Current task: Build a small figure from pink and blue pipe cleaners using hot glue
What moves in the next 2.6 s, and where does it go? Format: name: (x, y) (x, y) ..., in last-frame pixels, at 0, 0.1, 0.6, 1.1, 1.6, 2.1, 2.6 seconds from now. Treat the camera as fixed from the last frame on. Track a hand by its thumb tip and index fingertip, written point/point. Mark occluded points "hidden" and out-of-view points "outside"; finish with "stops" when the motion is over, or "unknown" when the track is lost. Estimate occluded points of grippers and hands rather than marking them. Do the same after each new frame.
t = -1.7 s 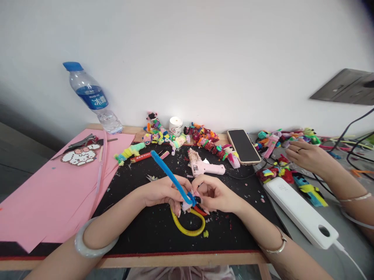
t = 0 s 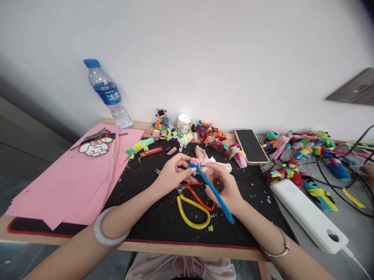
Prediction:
pink and blue pipe cleaner figure: (196, 166) (196, 166) (195, 164) (191, 161) (191, 159) (187, 153) (186, 154)
pink hot glue gun: (208, 161) (208, 161) (208, 161) (208, 161) (208, 161) (209, 163) (219, 166)
left hand: (198, 169)/(194, 162) (198, 169)/(194, 161) (195, 167)/(191, 159) (193, 164)/(188, 156) (192, 162)/(189, 155) (186, 156)/(184, 146) (188, 157)/(186, 146)
right hand: (205, 186)/(204, 166) (204, 187)/(200, 170) (206, 180)/(201, 178) (213, 175)/(207, 169) (213, 170)/(208, 166) (215, 171)/(211, 158) (212, 170)/(214, 171)

